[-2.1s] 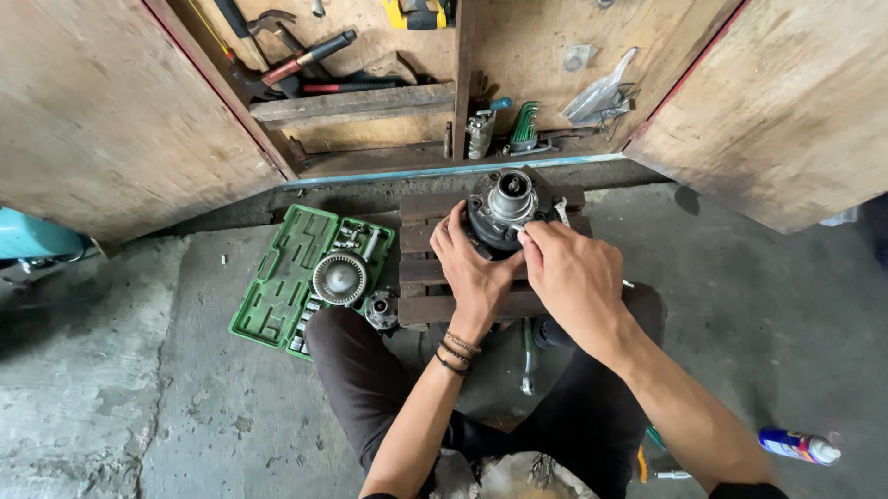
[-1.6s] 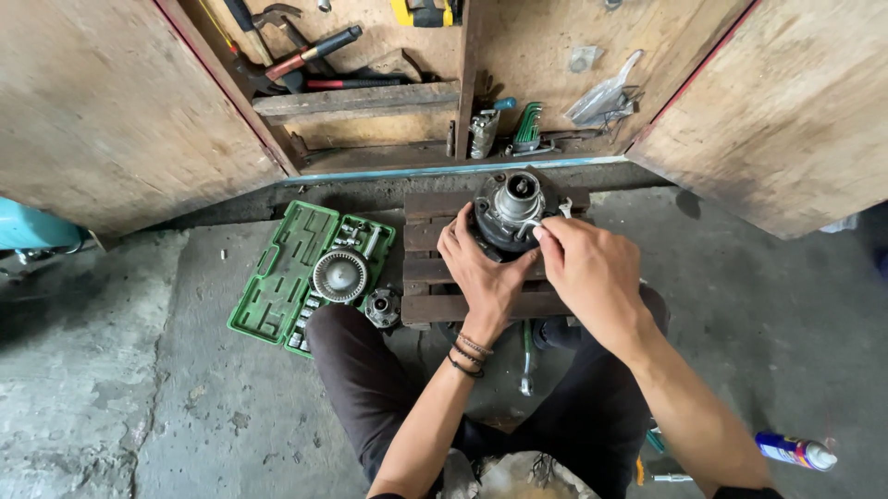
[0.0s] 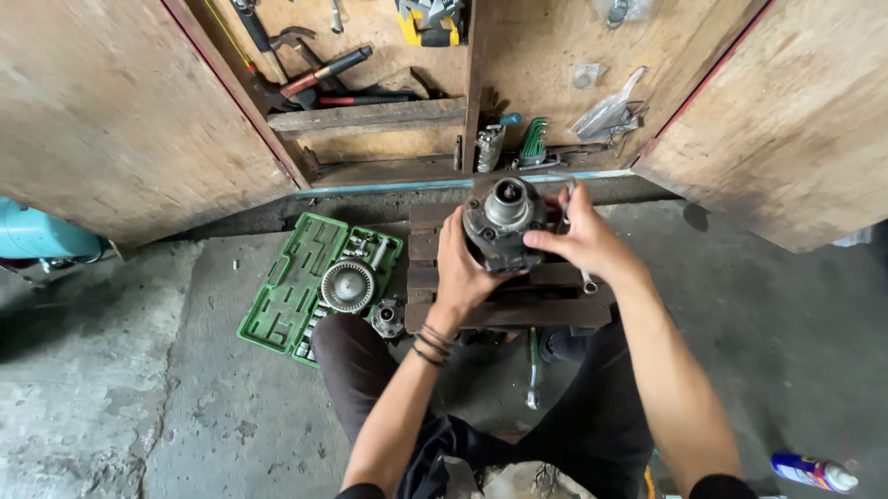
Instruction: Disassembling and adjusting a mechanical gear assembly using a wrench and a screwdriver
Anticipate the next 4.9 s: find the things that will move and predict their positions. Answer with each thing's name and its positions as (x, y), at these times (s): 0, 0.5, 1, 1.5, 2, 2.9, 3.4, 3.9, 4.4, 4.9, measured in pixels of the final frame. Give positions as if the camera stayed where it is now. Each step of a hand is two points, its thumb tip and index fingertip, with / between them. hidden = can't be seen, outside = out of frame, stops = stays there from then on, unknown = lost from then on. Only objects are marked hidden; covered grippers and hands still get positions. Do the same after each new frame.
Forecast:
dark metal gear assembly: (505, 226) (496, 216) (494, 216) (500, 211) (498, 211) (497, 233) (495, 241) (508, 225) stops
long silver offset wrench: (569, 198) (565, 189) (499, 221) (548, 249) (546, 249) (561, 240) (555, 235) (547, 220) (538, 211) (539, 206)
left hand: (528, 274)/(471, 204) (531, 251)/(457, 212) (528, 263)/(458, 210) (515, 259)/(449, 185) (512, 260)/(458, 187) (531, 182)/(520, 191) (532, 197)/(532, 217) (517, 164)/(546, 171) (502, 154)/(537, 171) (481, 137)/(513, 140)
right hand: (523, 237)/(560, 203) (549, 191)/(563, 198) (508, 216)/(519, 227) (502, 224)/(513, 234) (503, 227)/(511, 233) (519, 235)/(528, 239) (527, 251)/(527, 247) (523, 231)/(528, 221) (524, 219)/(530, 201) (524, 219)/(546, 200)

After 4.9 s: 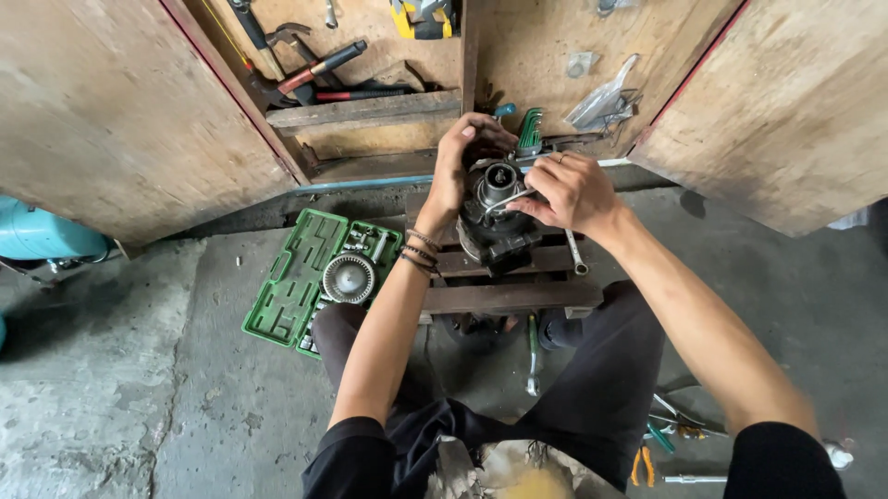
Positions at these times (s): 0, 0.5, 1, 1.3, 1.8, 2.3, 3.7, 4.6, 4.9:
dark metal gear assembly: (498, 216) (502, 216) (506, 206) (511, 201) stops
long silver offset wrench: (529, 191) (521, 186) (526, 175) (532, 171) (545, 122) (579, 200) (546, 214) (531, 241) (511, 252)
left hand: (469, 124)/(501, 127) (488, 220)/(483, 170) (497, 223)/(483, 165) (521, 223)/(503, 143) (508, 230)/(497, 161) (501, 236)/(505, 164) (498, 211)/(498, 193) (502, 210)/(511, 204) (501, 207)/(510, 203)
right hand: (514, 204)/(536, 186) (505, 208)/(526, 177) (514, 197)/(531, 162) (516, 191)/(535, 165) (558, 122)/(565, 121) (542, 218)/(568, 220) (558, 226)/(553, 223) (533, 251)/(540, 263) (501, 276)/(507, 240)

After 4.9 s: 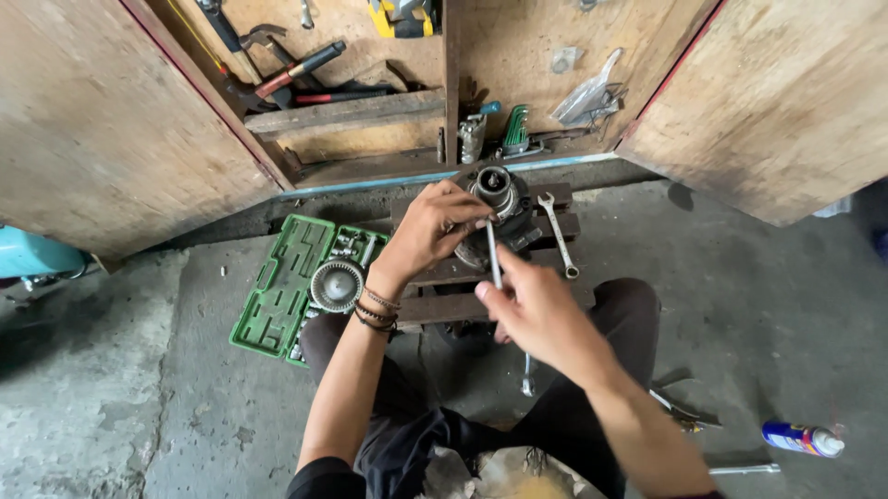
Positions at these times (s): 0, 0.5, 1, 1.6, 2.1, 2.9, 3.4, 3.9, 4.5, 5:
long silver offset wrench: (495, 269) (542, 205) (522, 176) (525, 185) (518, 176) (500, 272) (484, 278) (471, 274) (470, 278) (506, 277)
left hand: (483, 221)/(492, 216) (484, 224)/(495, 211) (487, 225)/(490, 208) (486, 220)/(493, 203) (491, 213)/(494, 189) (483, 221)/(489, 215) stops
right hand: (485, 296)/(491, 255) (560, 204)/(555, 197) (533, 161)/(531, 151) (519, 180)/(530, 176) (498, 192)/(513, 173) (494, 280)/(488, 263) (470, 289)/(472, 264) (458, 278)/(456, 270) (458, 278)/(462, 274) (499, 279)/(494, 272)

